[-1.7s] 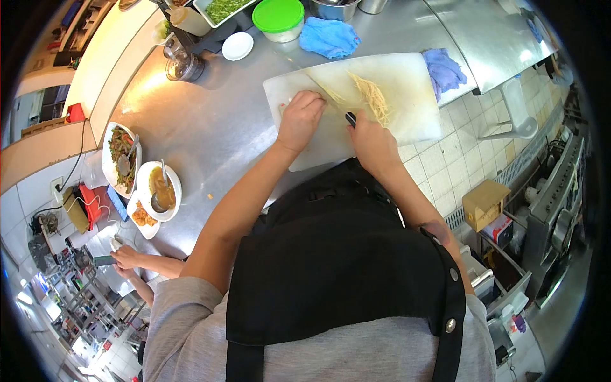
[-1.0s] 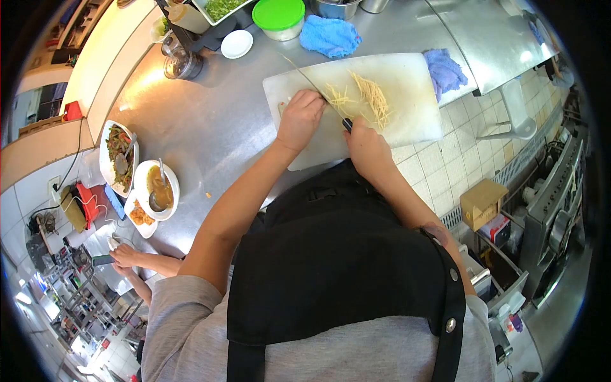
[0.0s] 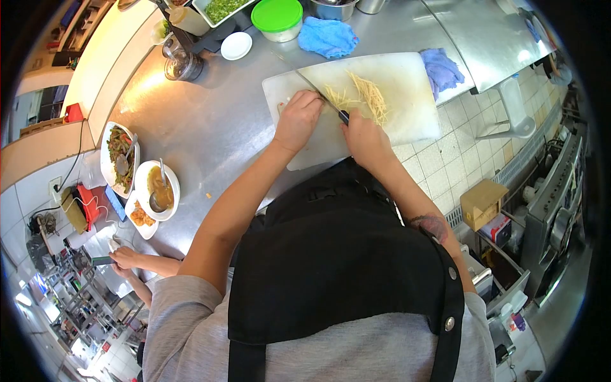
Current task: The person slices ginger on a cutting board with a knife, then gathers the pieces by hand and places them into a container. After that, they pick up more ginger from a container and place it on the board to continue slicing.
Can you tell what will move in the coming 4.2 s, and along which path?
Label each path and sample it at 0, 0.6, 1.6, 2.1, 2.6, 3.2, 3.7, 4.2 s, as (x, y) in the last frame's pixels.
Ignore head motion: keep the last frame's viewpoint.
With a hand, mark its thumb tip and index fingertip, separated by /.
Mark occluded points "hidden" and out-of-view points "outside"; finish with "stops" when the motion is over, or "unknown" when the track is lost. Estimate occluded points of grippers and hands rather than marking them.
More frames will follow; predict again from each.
black-handled kitchen knife: (325, 97) (333, 108) (321, 97) (338, 115) (317, 90) (323, 99) (332, 110) (319, 96)
right hand: (342, 126)/(356, 123) (357, 149)/(369, 148) (347, 132)/(360, 130) (367, 160)/(380, 157) (347, 125)/(361, 122) (348, 138)/(361, 136) (360, 152)/(373, 149) (341, 123)/(353, 118)

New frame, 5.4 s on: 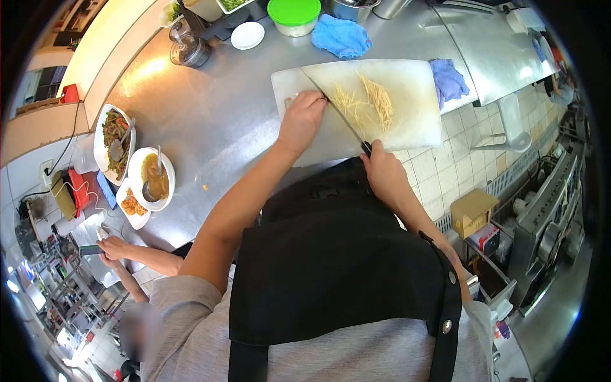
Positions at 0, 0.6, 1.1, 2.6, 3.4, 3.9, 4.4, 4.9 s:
black-handled kitchen knife: (338, 112) (335, 109) (317, 88) (318, 92) (312, 90) (326, 107) (324, 106) (351, 99)
bunch of thin ginger strips: (368, 102) (368, 102) (368, 102) (368, 102) (368, 102) (368, 102) (368, 102) (382, 102)
right hand: (363, 156)/(375, 155) (358, 147)/(372, 146) (343, 125)/(356, 122) (344, 131)/(357, 129) (340, 126)/(353, 123) (349, 145)/(361, 143) (351, 148)/(364, 145) (365, 143)/(377, 144)

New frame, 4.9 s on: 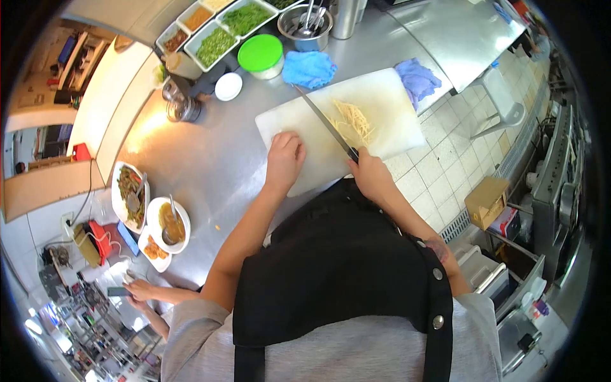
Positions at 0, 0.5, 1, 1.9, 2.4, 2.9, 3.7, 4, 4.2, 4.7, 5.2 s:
black-handled kitchen knife: (327, 124) (336, 153) (350, 130) (408, 160) (384, 155) (370, 162) outside outside outside outside outside
bunch of thin ginger strips: (353, 120) (356, 122) (356, 115) (359, 121) (353, 123) (343, 116) outside outside outside hidden hidden
left hand: (302, 146)/(300, 142) (313, 154)/(317, 141) (374, 170)/(383, 145) (352, 136)/(353, 101) (350, 142)/(338, 107) (349, 125)/(337, 113) outside outside outside outside outside
right hand: (349, 161)/(361, 159) (366, 183)/(377, 177) (381, 163)/(393, 155) (422, 200)/(424, 205) (394, 193)/(396, 203) (382, 188)/(383, 202) (320, 3)/(334, 16) outside outside outside/(355, 1) (399, 21)/(398, 35)

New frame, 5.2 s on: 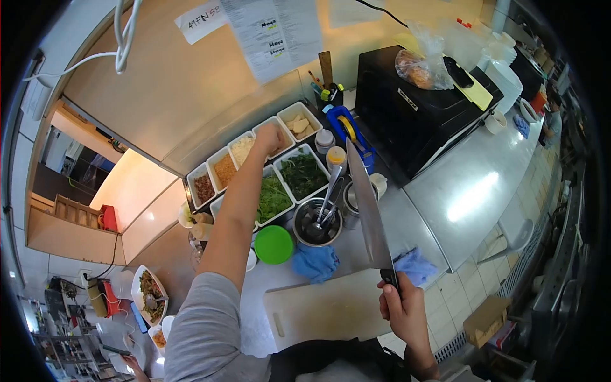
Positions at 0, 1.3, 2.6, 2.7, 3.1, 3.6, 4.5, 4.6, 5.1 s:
black-handled kitchen knife: (370, 215) (376, 229) (363, 233) (365, 233) (363, 236) (358, 236) stops
left hand: (277, 144)/(279, 141) (277, 161)/(278, 157) (280, 146)/(282, 145) (285, 152)/(288, 151) (275, 140)/(279, 142) (276, 141)/(273, 136) (274, 155)/(281, 147) (279, 161)/(284, 155) (287, 156)/(287, 155)
right hand: (384, 283)/(382, 290) (389, 287)/(387, 295) (381, 290)/(386, 300) (381, 291)/(386, 298) (380, 293)/(385, 299) (378, 294)/(382, 300) (374, 296)/(381, 300) stops

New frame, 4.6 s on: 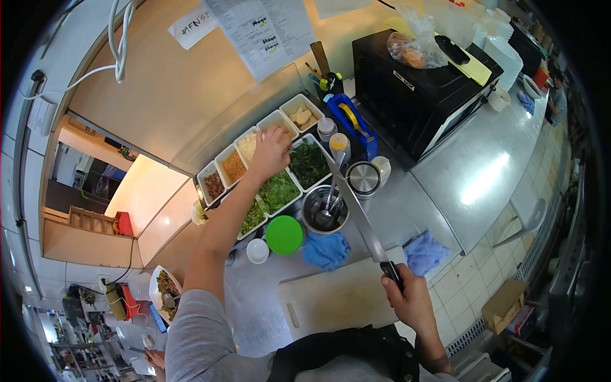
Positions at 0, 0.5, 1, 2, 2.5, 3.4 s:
black-handled kitchen knife: (362, 221) (361, 222) (363, 223) (359, 262) (385, 313) (378, 289)
left hand: (284, 153)/(288, 146) (291, 147)/(291, 146) (298, 148)/(298, 151) (301, 231)/(310, 218) (299, 289)/(301, 284) (273, 126)/(275, 125)
right hand: (383, 280)/(389, 283) (381, 280)/(388, 281) (383, 281)/(390, 281) (390, 309)/(401, 300) (390, 341)/(399, 334) (395, 320)/(402, 312)

